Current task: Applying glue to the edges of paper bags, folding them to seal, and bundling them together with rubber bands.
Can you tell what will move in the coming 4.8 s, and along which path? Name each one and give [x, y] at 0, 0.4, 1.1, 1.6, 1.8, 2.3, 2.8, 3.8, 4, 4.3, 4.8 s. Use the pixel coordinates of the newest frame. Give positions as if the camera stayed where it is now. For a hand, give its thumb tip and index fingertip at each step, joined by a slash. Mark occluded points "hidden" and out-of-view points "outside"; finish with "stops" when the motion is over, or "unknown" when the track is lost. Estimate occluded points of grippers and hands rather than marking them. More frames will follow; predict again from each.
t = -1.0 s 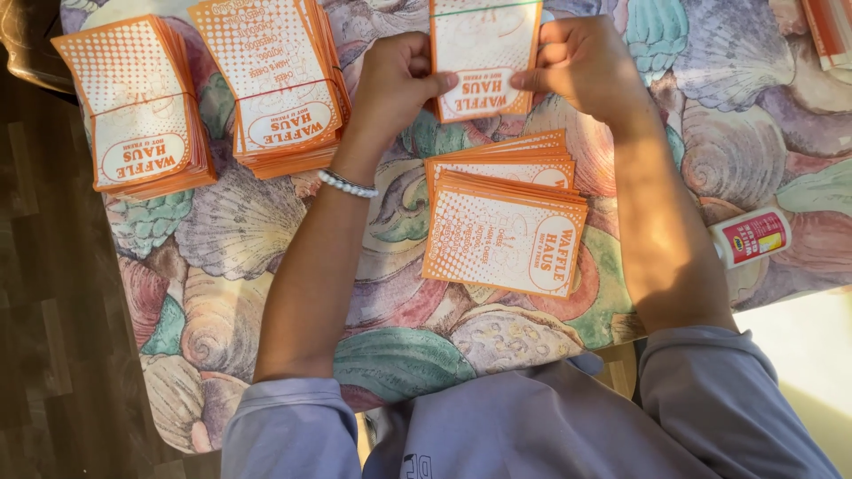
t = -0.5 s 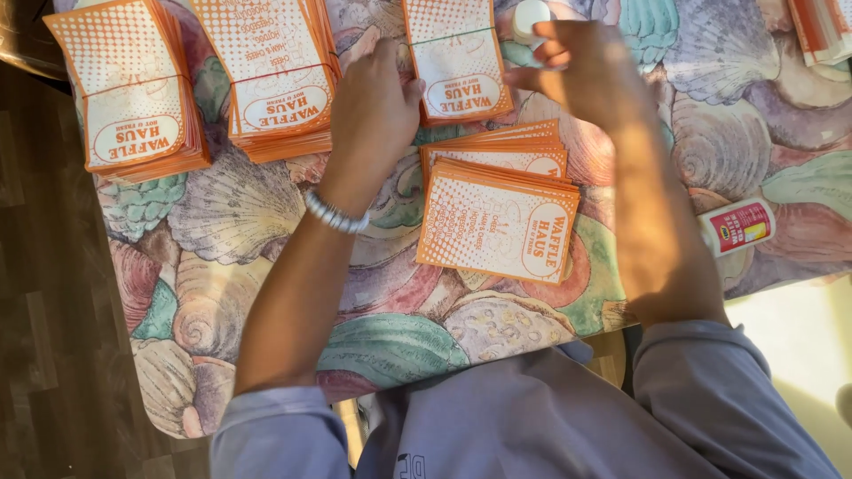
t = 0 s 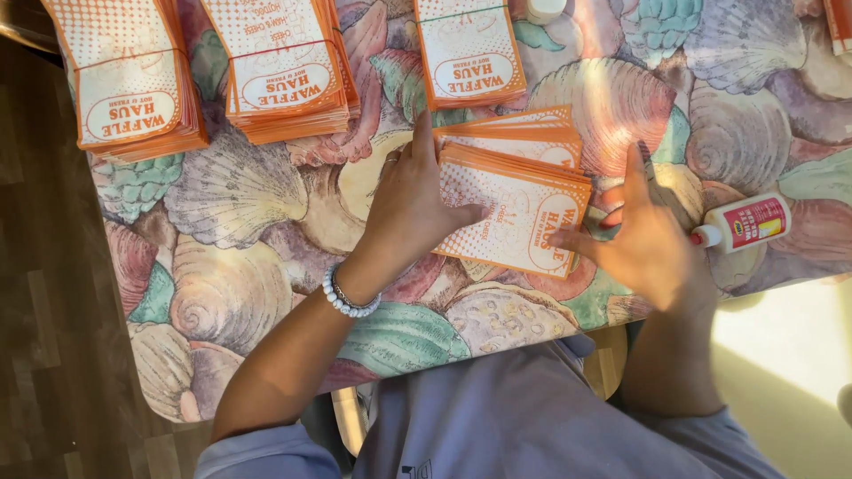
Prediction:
loose stack of orange and white paper bags: [509, 200] [514, 195] [511, 193] [515, 196] [507, 190] [516, 190] [520, 185] [490, 192] [496, 189] [497, 208] [520, 236]
left hand: [491, 210]/[418, 103] [475, 195]/[440, 96] [450, 185]/[442, 124] [462, 192]/[437, 101] [459, 193]/[418, 107] [457, 219]/[439, 174] [468, 219]/[451, 168] [452, 199]/[452, 168] [457, 191]/[455, 174] [453, 194]/[454, 181] [450, 257]/[457, 228]
right hand: [551, 240]/[634, 142] [542, 233]/[626, 151] [539, 183]/[573, 100] [535, 211]/[532, 150] [529, 195]/[524, 143] [547, 231]/[618, 121] [629, 250]/[630, 142] [532, 179]/[506, 158] [557, 172]/[518, 159] [554, 199]/[535, 170] [573, 209]/[565, 183]

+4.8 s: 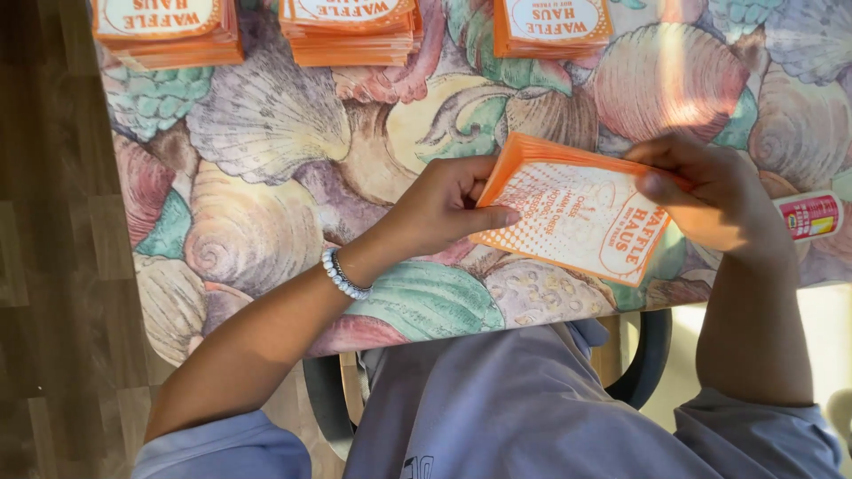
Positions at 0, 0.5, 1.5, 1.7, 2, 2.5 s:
loose stack of orange and white paper bags: [575, 209] [561, 128] [672, 129] [681, 111] [634, 99] [607, 90]
left hand: [518, 218]/[525, 189] [506, 133]/[504, 112] [655, 226]/[657, 163] [644, 133]/[587, 58] [642, 125]/[620, 86] [606, 141]/[587, 78]
right hand: [648, 182]/[636, 156] [615, 159]/[604, 138] [684, 168]/[690, 125] [700, 151]/[717, 88] [647, 159]/[686, 99] [642, 159]/[685, 90]

